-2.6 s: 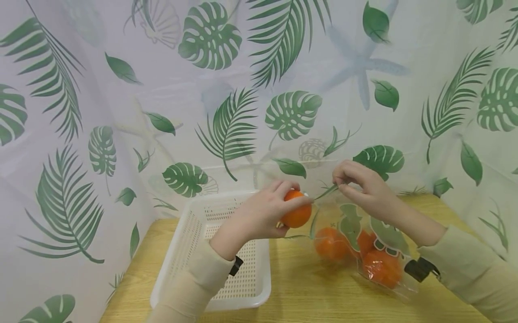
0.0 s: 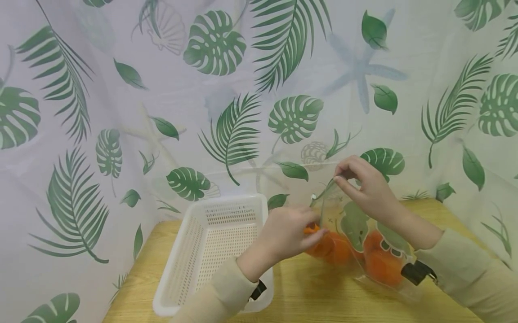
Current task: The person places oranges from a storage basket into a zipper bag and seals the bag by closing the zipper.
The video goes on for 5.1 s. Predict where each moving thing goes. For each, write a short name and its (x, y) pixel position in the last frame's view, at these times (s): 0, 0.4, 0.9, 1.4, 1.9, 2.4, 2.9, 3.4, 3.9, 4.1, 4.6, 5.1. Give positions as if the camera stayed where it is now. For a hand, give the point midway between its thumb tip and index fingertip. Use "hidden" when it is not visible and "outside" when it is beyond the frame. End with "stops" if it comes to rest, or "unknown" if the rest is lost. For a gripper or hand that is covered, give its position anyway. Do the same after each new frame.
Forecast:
orange: (316, 240) (314, 229) (305, 219) (297, 207) (291, 199) (320, 216) (316, 221) (313, 226) (310, 231) (312, 233) (323, 239) (326, 235)
clear zipper bag with green dinosaur print: (360, 235) (356, 234) (345, 231) (329, 231) (312, 229) (306, 234) (304, 237) (302, 236) (300, 235) (301, 235) (304, 236) (306, 231)
left hand: (322, 223) (306, 212) (294, 195) (286, 178) (284, 170) (283, 174) (282, 176) (274, 177) (261, 175) (258, 173) stops
right hand: (337, 177) (339, 175) (338, 175) (336, 178) (338, 177) (336, 181) (337, 191) (341, 194) (346, 186) (347, 185) (352, 180) (353, 173)

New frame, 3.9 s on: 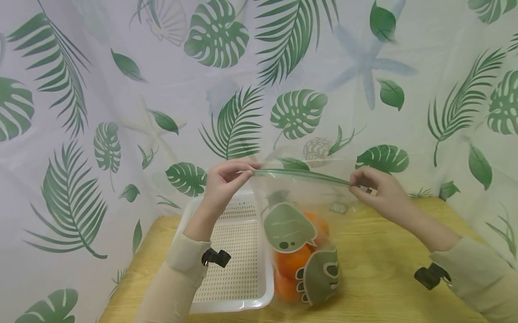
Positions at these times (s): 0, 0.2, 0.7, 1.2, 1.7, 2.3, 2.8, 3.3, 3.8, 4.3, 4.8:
orange: (312, 230) (315, 232) (325, 238) (329, 234) (328, 235) (331, 241) stops
clear zipper bag with green dinosaur print: (303, 233) (303, 234) (306, 234) (308, 230) (309, 222) (310, 221) stops
left hand: (263, 172) (260, 170) (259, 171) (258, 169) (254, 168) (256, 171) (256, 170) (269, 170) (300, 164) (337, 168) (361, 168)
right hand: (350, 185) (351, 184) (356, 178) (357, 171) (356, 166) (362, 169) (365, 170) stops

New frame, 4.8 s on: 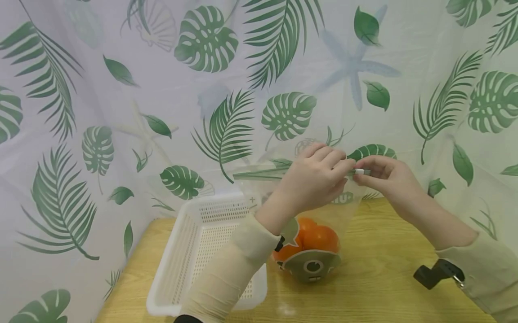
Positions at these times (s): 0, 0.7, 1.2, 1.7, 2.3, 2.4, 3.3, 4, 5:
left hand: (348, 169) (356, 166) (358, 164) (358, 161) (352, 165) (349, 165) (329, 165) (314, 167) (292, 169)

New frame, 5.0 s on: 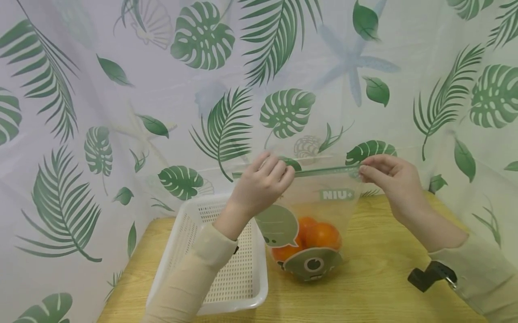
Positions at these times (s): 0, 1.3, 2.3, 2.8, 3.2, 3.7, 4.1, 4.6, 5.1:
orange: (325, 239) (325, 239) (325, 239) (325, 239) (325, 239) (325, 239) (328, 239) (329, 240) (337, 254)
clear zipper bag with green dinosaur print: (304, 220) (306, 220) (306, 220) (306, 220) (307, 220) (310, 220) (310, 222) (310, 223) (312, 230)
left hand: (290, 167) (260, 171) (242, 175) (245, 174) (249, 178) (264, 188) (272, 200) (268, 200) (268, 204)
right hand: (360, 167) (362, 167) (362, 167) (355, 185) (352, 199) (353, 202) (352, 200) (355, 198) (359, 201)

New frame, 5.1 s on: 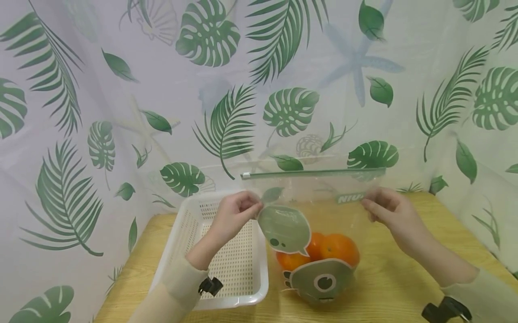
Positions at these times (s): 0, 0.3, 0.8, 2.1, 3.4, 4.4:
clear zipper bag with green dinosaur print: (314, 229) (314, 233) (315, 231) (315, 229) (314, 242) (312, 244)
left hand: (270, 202) (272, 206) (275, 202) (290, 215) (305, 221) (296, 245)
right hand: (361, 200) (360, 202) (359, 200) (348, 221) (345, 221) (343, 231)

